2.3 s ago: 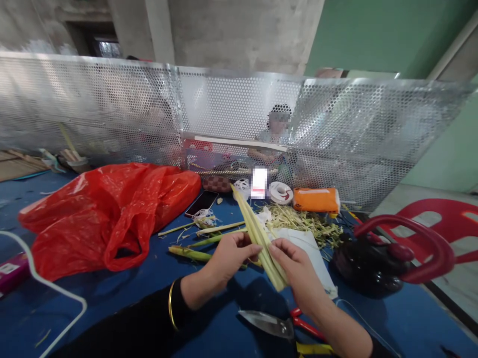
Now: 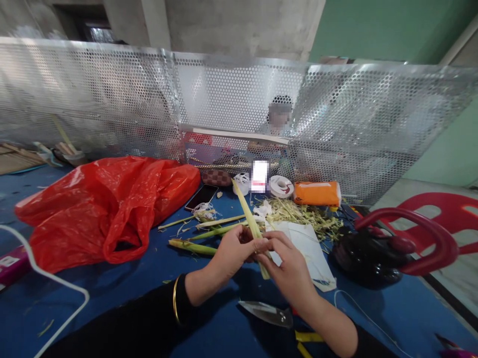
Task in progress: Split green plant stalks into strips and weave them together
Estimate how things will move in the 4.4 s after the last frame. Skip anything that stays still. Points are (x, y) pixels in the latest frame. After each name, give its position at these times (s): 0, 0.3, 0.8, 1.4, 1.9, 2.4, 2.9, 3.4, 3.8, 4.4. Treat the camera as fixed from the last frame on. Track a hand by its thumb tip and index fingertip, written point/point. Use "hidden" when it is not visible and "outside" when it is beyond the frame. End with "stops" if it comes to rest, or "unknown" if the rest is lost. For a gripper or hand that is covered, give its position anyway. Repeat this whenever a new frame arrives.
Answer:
pale green husk leaf: (252, 228) (255, 228) (259, 223) (254, 217) (247, 222) (241, 216) (201, 194) (217, 206) (231, 220) (260, 231)
broad pale husk piece: hidden hidden hidden hidden hidden (281, 231) (302, 215) (262, 226) (233, 213) (233, 213)
crumpled white tissue: (263, 210) (263, 210) (263, 210) (263, 210) (263, 210) (263, 210) (263, 210) (263, 210) (255, 212) (275, 223)
left hand: (270, 238)/(257, 240) (263, 235)/(258, 236) (257, 228)/(253, 229) (250, 226)/(249, 224) (255, 226)/(255, 228) (243, 218)/(241, 227) (208, 196)/(207, 199) (222, 204)/(224, 207) (239, 214)/(235, 215) (252, 236)/(251, 244)
right hand: (260, 251)/(259, 254) (266, 243)/(264, 239) (271, 234)/(269, 231) (277, 228)/(274, 241) (269, 239)/(266, 241) (285, 231)/(284, 238) (304, 219)/(304, 226) (266, 220)/(267, 232) (258, 206)/(260, 201) (288, 220)/(285, 216)

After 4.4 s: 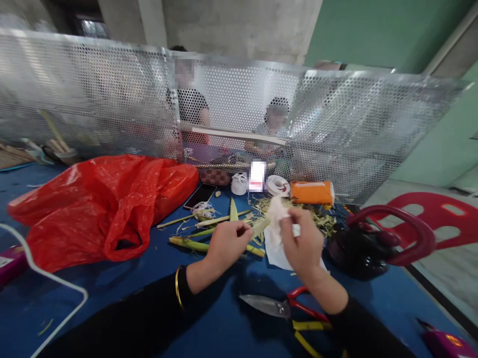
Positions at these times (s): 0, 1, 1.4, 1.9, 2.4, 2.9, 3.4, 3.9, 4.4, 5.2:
pale green husk leaf: (259, 228) (258, 240) (260, 241) (265, 237) (271, 214) (278, 234) (272, 224) (262, 232) (264, 240) (266, 236)
crumpled white tissue: (279, 216) (261, 237) (265, 238) (290, 227) (285, 216) (271, 230) (314, 210) (279, 225) (283, 229) (288, 223)
left hand: (251, 233)/(251, 241) (260, 247)/(256, 250) (254, 246)/(262, 239) (250, 237)/(256, 227) (250, 224)/(251, 228) (255, 239)/(257, 242) (251, 233)/(249, 237) (259, 236)/(255, 241) (258, 247)/(262, 226) (265, 253)/(264, 241)
right hand: (286, 217)/(283, 213) (254, 245)/(257, 232) (264, 245)/(274, 256) (287, 229)/(298, 240) (281, 218)/(285, 226) (259, 238)/(258, 238) (303, 206)/(308, 206) (260, 231)/(264, 235) (265, 228)/(267, 233) (271, 223)/(276, 230)

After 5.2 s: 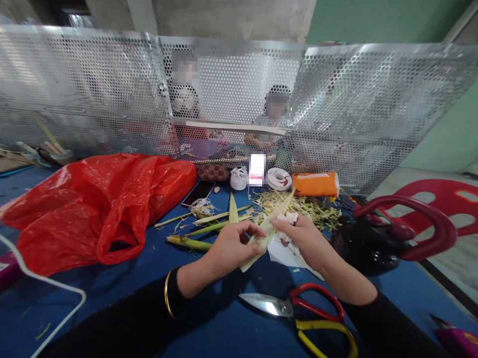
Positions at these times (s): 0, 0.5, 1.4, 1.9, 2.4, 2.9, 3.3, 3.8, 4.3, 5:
pale green husk leaf: (266, 233) (264, 240) (262, 220) (256, 222) (255, 230) (260, 248) (252, 257) (254, 240) (261, 231) (262, 183)
crumpled white tissue: (286, 223) (280, 219) (253, 226) (248, 235) (261, 231) (270, 229) (264, 248) (265, 246) (284, 235) (303, 210)
left hand: (265, 251)/(264, 238) (268, 255)/(267, 225) (253, 237)/(264, 215) (252, 217)/(258, 214) (263, 245)/(263, 215) (260, 258)/(273, 224) (266, 251)/(267, 226) (252, 238)/(254, 245) (250, 221)/(248, 225) (229, 202)/(229, 207)
right hand: (271, 219)/(277, 226) (279, 221)/(273, 217) (258, 247)/(243, 247) (251, 264)/(238, 267) (274, 234)/(265, 233) (277, 224)/(267, 220) (260, 243)/(251, 238) (259, 240)/(255, 240) (270, 235)/(280, 244) (288, 211)/(283, 209)

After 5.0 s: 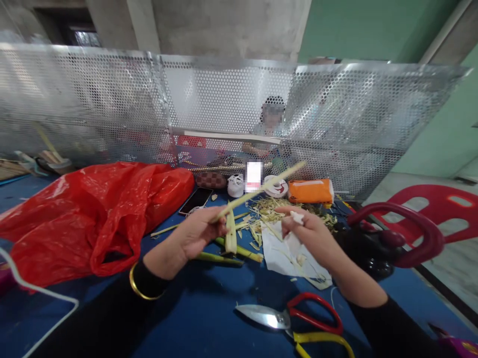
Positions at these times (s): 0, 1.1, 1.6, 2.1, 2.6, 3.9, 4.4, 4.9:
pale green husk leaf: (258, 191) (265, 222) (262, 240) (245, 197) (254, 234) (273, 283) (271, 275) (270, 276)
crumpled white tissue: (297, 218) (302, 220) (269, 228) (295, 212) (284, 227) stops
left hand: (226, 210)/(225, 215) (255, 242)/(251, 236) (259, 249)/(262, 231) (232, 219)/(236, 206) (266, 270)/(259, 253) (285, 294)/(274, 298) (279, 287)/(269, 293) (285, 302)/(279, 302)
right hand: (283, 218)/(279, 217) (302, 223)/(293, 201) (277, 223)/(273, 231) (303, 206)/(298, 207) (279, 232)/(273, 234) (275, 297)/(266, 310) (269, 299)/(272, 315) (267, 307)/(277, 321)

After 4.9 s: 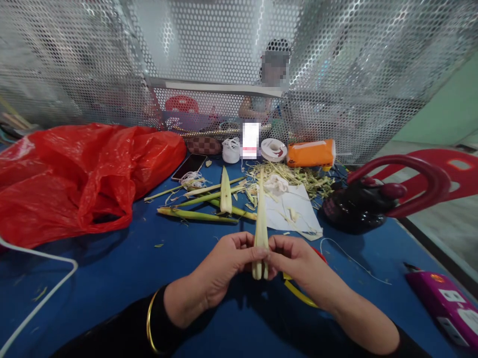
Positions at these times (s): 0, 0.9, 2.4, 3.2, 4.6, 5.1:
pale green husk leaf: (261, 229) (261, 227) (258, 252) (243, 248) (235, 248) (246, 234)
thin pale husk strip: hidden (273, 268) (277, 284) (300, 288) (325, 238) (305, 232)
left hand: (274, 249)/(268, 250) (275, 251)/(272, 248) (271, 246)/(263, 250) (256, 229)/(247, 237) (244, 229)/(241, 227) (254, 228)/(248, 233)
right hand: (255, 254)/(266, 264) (266, 241)/(268, 253) (268, 239)/(265, 244) (272, 242)/(279, 255) (308, 199)/(307, 200) (247, 261)/(247, 265)

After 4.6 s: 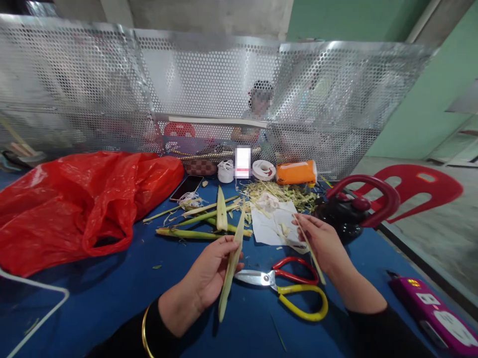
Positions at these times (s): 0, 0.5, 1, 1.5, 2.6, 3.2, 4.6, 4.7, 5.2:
pale green husk leaf: (232, 264) (242, 249) (247, 248) (250, 240) (247, 233) (219, 235) (212, 272) (212, 273) (215, 269)
thin pale husk strip: (310, 249) (289, 242) (289, 242) (289, 242) (289, 242) (289, 242) (289, 242) (289, 242) (309, 237)
left hand: (240, 244)/(237, 242) (248, 243)/(243, 248) (257, 254)/(254, 250) (265, 261)/(259, 254) (265, 264)/(260, 257) (262, 266)/(265, 256) (258, 267)/(260, 275) (257, 267)/(259, 274) (261, 274)/(259, 268)
right hand: (295, 214)/(295, 215) (244, 275)/(243, 279) (256, 256)/(257, 263) (255, 262)/(262, 270) (257, 264)/(262, 267) (264, 262)/(265, 270) (307, 222)/(309, 207) (301, 236)/(305, 238) (309, 232)/(308, 235)

